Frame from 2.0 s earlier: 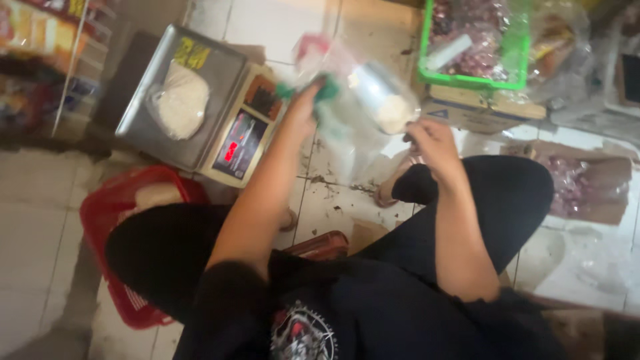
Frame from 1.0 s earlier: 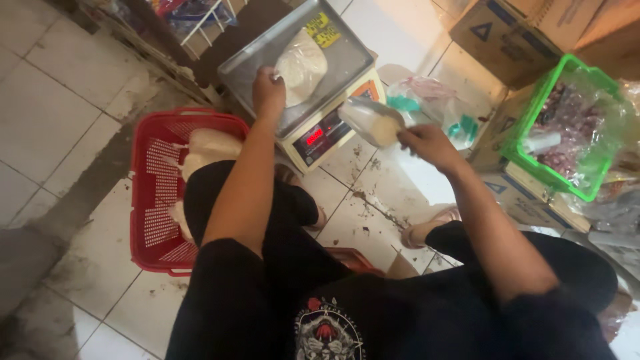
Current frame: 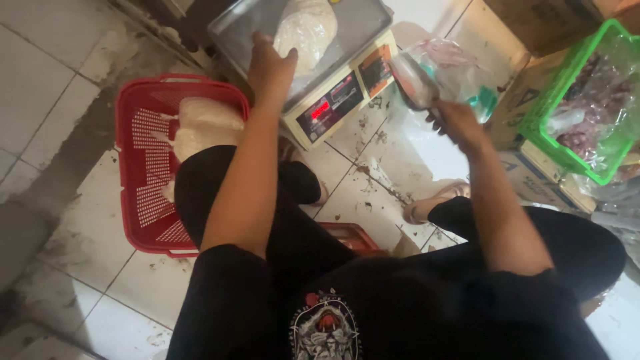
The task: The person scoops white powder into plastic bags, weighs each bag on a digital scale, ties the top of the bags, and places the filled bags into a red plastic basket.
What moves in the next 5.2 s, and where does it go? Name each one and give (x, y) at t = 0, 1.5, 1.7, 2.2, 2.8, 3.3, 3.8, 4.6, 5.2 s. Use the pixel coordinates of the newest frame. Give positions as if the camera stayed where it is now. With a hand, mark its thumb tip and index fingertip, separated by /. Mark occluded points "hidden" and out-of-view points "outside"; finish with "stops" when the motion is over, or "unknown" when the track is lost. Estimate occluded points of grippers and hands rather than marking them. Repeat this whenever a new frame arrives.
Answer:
metal scoop: (415, 84) (446, 106) (451, 104) hidden hidden hidden hidden hidden hidden
small clear bag of white powder: (305, 32) (363, 57) (382, 49) (409, 96) (442, 112) (473, 131) (472, 156) (458, 176) (472, 161)
left hand: (295, 50)/(267, 38) (341, 2)/(349, 13) (361, 1)/(370, 13) (425, 8)/(421, 27) (435, 57)/(432, 69) (431, 76)/(418, 55) (464, 148)/(458, 114) (471, 130)/(468, 143) (488, 125)/(480, 139)
right hand: (439, 102)/(431, 118) (436, 133)/(436, 131) (437, 117)/(457, 104) (413, 80)/(409, 68) (465, 103)/(457, 102) (493, 111)/(482, 111) (501, 99)/(486, 102) (464, 113)/(455, 84) (572, 56)/(560, 70)

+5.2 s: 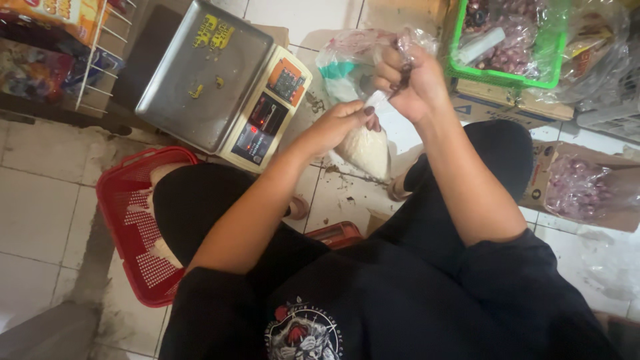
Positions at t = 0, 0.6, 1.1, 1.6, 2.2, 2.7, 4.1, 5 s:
small clear bag of white powder: (365, 148) (335, 150) (336, 158) (321, 77) (384, 162) (277, 124) (257, 121) (257, 118)
left hand: (372, 112)/(373, 125) (342, 112)/(342, 120) (347, 130)/(347, 132) (315, 73)/(309, 69) (337, 112)/(346, 112) (266, 82)/(258, 85) (248, 100)/(244, 99) (238, 104)/(238, 96)
right hand: (407, 31)/(402, 46) (353, 112)/(332, 92) (376, 103)/(376, 112) (373, 90)/(355, 96) (342, 119)/(334, 118) (282, 101)/(286, 97) (250, 102)/(255, 98) (244, 98)/(245, 93)

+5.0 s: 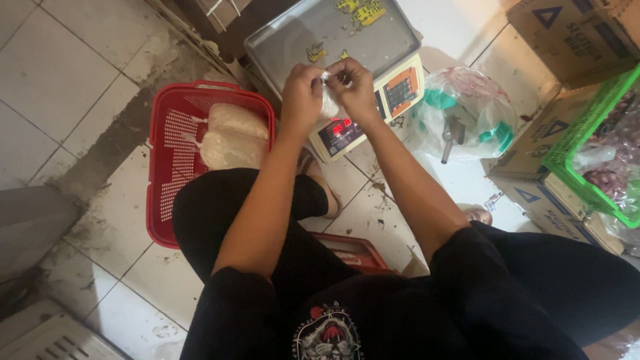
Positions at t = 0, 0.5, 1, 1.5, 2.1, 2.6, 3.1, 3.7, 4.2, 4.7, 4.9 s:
small clear bag of white powder: (329, 102) (322, 108) (324, 102) (342, 103) (410, 124) (451, 162) (384, 110) (247, 118) (258, 134) (252, 116) (252, 116)
red plastic basket: (208, 162) (208, 162) (208, 162) (208, 162) (208, 162) (208, 162) (194, 164) (205, 160) (207, 160) (216, 167) (213, 168)
left hand: (318, 81)/(322, 74) (321, 80)/(320, 78) (320, 73)/(316, 71) (345, 77)/(340, 59) (412, 127)/(415, 109) (441, 174)/(448, 158) (191, 185)/(177, 168) (204, 218)/(177, 223) (170, 220)/(147, 211) (188, 209)/(167, 215) (164, 192)/(154, 195)
right hand: (325, 77)/(328, 73) (327, 87)/(329, 80) (322, 86)/(325, 75) (359, 83)/(354, 85) (472, 59)/(457, 68) (492, 146)/(445, 140) (410, 93)/(363, 85) (230, 121)/(212, 105) (253, 126)/(240, 116) (246, 120)/(227, 107) (246, 123)/(229, 112)

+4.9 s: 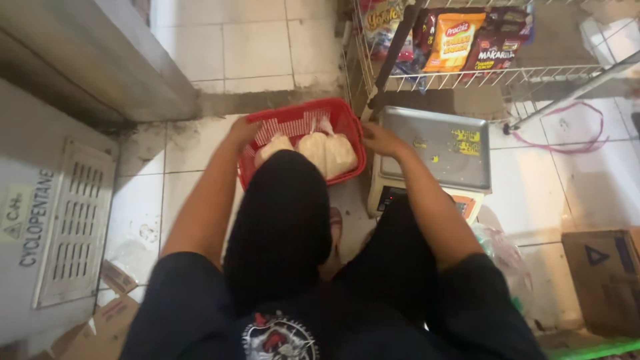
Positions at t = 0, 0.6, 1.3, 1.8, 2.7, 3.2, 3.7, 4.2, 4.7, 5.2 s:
metal scoop: (503, 279) (503, 279) (503, 279) (503, 279) (503, 279) (569, 261) outside (617, 186) (371, 174) (391, 157)
large plastic bag with green and red print: (502, 262) (502, 262) (502, 262) (502, 262) (502, 262) (502, 262) (571, 244) (525, 164) (353, 180) (369, 162)
red plastic basket: (300, 143) (305, 130) (310, 134) (314, 130) (319, 118) stops
left hand: (261, 126)/(249, 121) (269, 121)/(260, 116) (263, 138)/(245, 143) (277, 117)/(244, 105) (337, 256)/(354, 235) (371, 214)/(372, 194) (420, 176)/(428, 153) (396, 139)/(386, 108) (312, 169)/(320, 159) (322, 144)/(330, 133)
right hand: (360, 140)/(356, 123) (364, 136)/(363, 123) (359, 120)/(372, 99) (359, 114)/(372, 94) (503, 272)/(513, 303) (500, 256)/(492, 271) (538, 256)/(539, 261) (531, 232)/(535, 226) (388, 202)/(389, 194) (416, 182)/(413, 171)

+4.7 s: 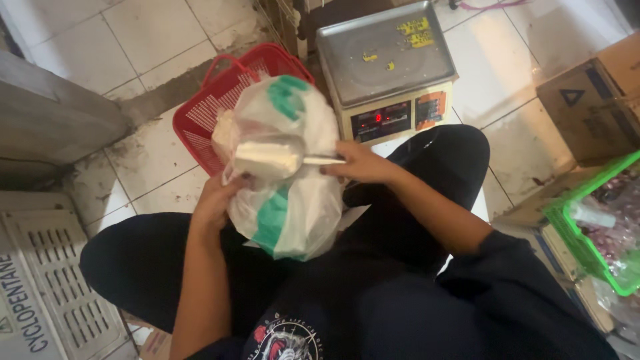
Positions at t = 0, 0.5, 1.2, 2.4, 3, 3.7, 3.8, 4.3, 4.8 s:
metal scoop: (275, 158) (292, 132) (308, 123) (303, 122) (314, 117) (334, 63) (331, 66) (301, 74) (301, 74)
large plastic bag with green and red print: (283, 168) (284, 144) (281, 126) (283, 127) (276, 133) (154, 141) (140, 164) (115, 220) (83, 199)
red plastic basket: (238, 115) (238, 115) (238, 115) (238, 115) (238, 115) (238, 115) (238, 115) (240, 140) (206, 141)
left hand: (239, 179)/(246, 164) (228, 151)/(234, 135) (226, 134)/(228, 124) (263, 145)/(227, 137) (237, 162)/(232, 149) (91, 160)/(102, 158) (71, 181)/(85, 175) (75, 222)/(79, 217) (40, 227)/(45, 214)
right hand: (324, 172)/(324, 164) (339, 140)/(334, 130) (441, 49)/(453, 51) (309, 139)/(296, 123) (351, 111)/(348, 106) (346, 77)/(352, 74) (343, 86)/(352, 75) (272, 130)/(267, 105) (224, 171)/(221, 132)

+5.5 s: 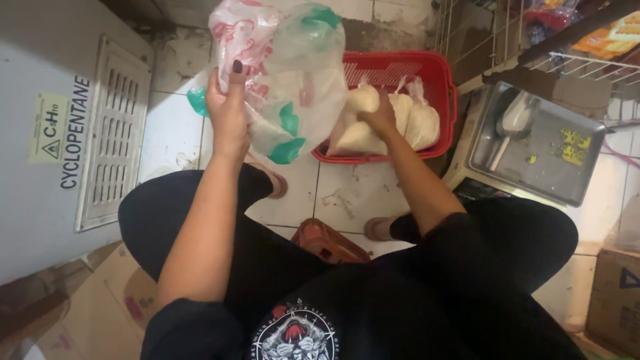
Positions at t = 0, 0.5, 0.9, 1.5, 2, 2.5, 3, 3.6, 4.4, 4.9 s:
large plastic bag with green and red print: (275, 80) (310, 97) (360, 167) (324, 121) (362, 155) (357, 190) (284, 166) (262, 142) (265, 127) (268, 159)
small clear bag of white powder: (357, 120) (413, 135) (384, 178) (327, 108) hidden hidden hidden hidden (293, 146) (278, 161)
left hand: (237, 67)/(239, 59) (293, 78)/(297, 83) (364, 183)/(353, 142) (295, 112)/(292, 106) (367, 192)/(379, 166) (323, 157)/(334, 154) (263, 143)/(274, 128) (221, 117)/(223, 105) (218, 122)/(223, 116) (230, 163)/(215, 159)
right hand: (358, 114)/(380, 87) (421, 140)/(419, 118) (395, 172)/(388, 151) (324, 125)/(334, 92) (372, 162)/(382, 129) (355, 207)/(339, 177) (364, 183)/(359, 175) (311, 142)/(314, 143) (302, 106)/(296, 100) (302, 129)/(304, 119)

